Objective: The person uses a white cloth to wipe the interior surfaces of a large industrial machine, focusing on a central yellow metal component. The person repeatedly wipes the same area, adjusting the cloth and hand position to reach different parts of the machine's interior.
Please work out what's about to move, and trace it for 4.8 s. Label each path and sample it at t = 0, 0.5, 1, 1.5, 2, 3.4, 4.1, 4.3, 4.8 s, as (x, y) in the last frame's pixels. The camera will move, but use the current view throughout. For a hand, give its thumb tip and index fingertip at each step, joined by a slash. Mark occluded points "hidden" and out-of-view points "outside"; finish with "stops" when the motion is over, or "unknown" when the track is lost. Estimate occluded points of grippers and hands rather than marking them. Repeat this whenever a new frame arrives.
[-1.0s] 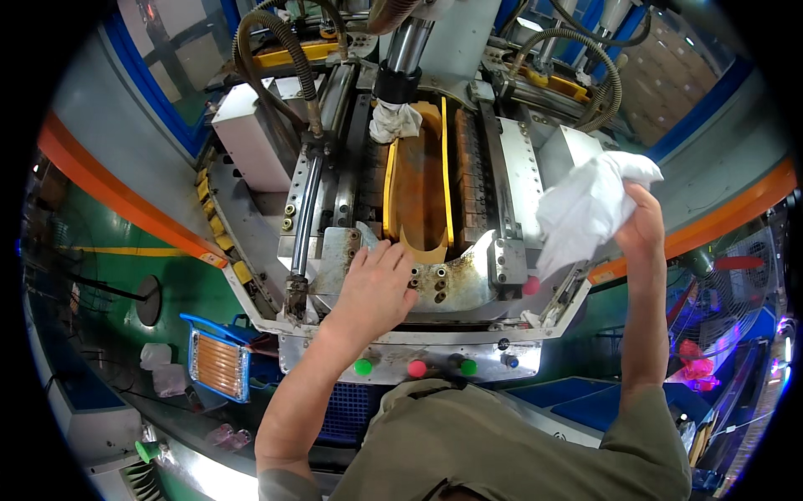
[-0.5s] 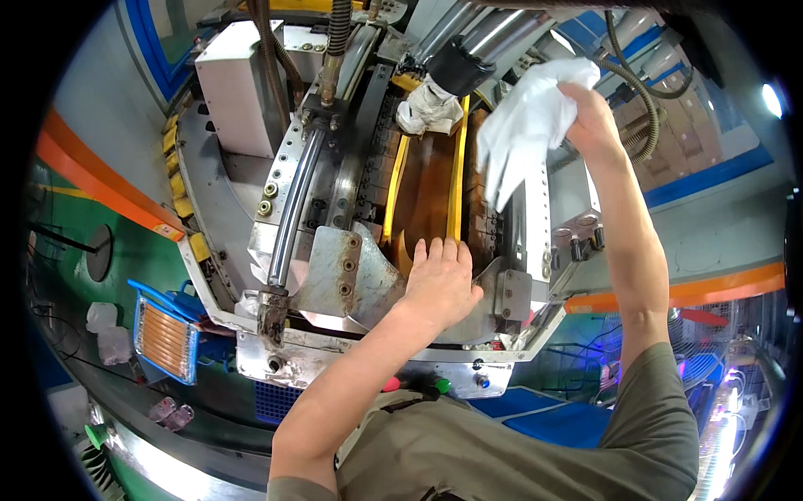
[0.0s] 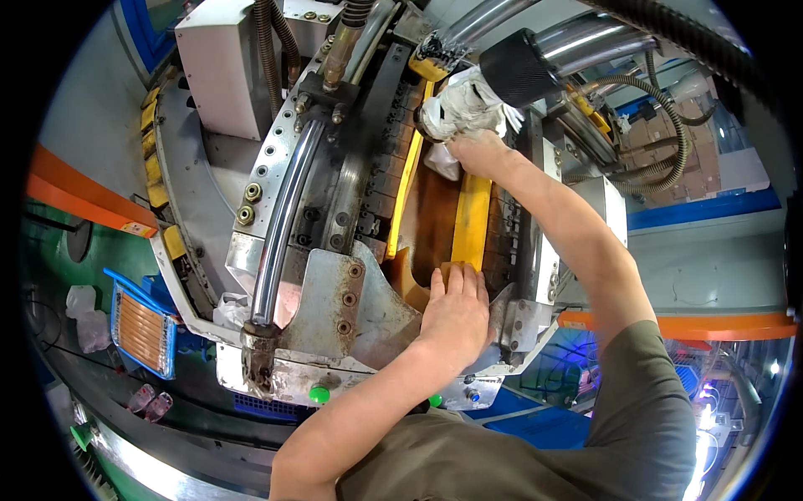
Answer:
white wiping cloth: (443, 159) (440, 220) (449, 177) (447, 165) (434, 178) (424, 171) (430, 171) (416, 173) (414, 181)
left hand: (485, 325)/(474, 273) (490, 327)/(474, 274) (488, 329)/(476, 273) (490, 329)/(475, 274) (476, 331)/(469, 276) (413, 305)/(395, 259) (428, 313)/(407, 252) (409, 308)/(382, 250) (409, 313)/(382, 254)
right hand: (462, 152)/(455, 149) (471, 245)/(456, 251) (473, 205)/(468, 201) (473, 179)/(476, 174) (443, 160)/(440, 163) (450, 155)/(442, 146) (454, 110)/(448, 109) (417, 113)/(418, 103) (414, 92)/(407, 91)

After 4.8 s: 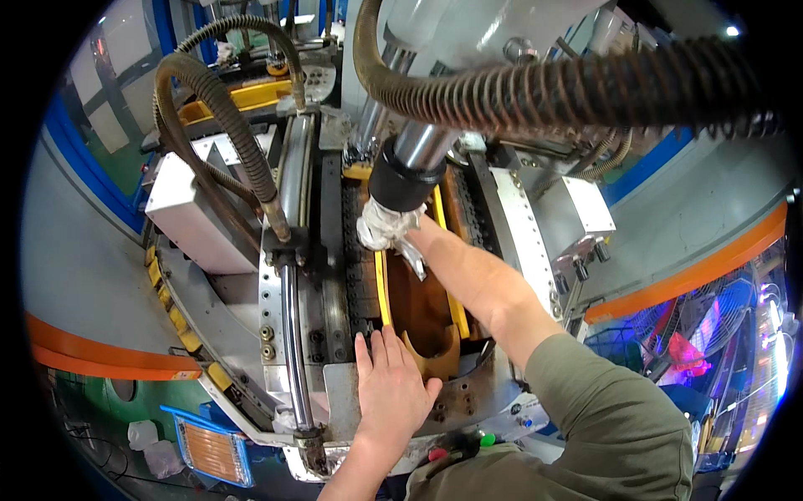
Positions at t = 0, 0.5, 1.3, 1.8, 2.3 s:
white wiping cloth: (410, 254) (411, 250) (404, 255) (420, 288) (415, 276)
left hand: (433, 379)/(395, 339) (431, 375)/(399, 333) (419, 376)/(388, 338) (439, 366)/(403, 333) (440, 360)/(405, 327)
right hand: (378, 175)/(373, 176) (401, 234)/(396, 232) (388, 212)/(388, 211) (418, 301)/(411, 297) (414, 282)/(408, 279)

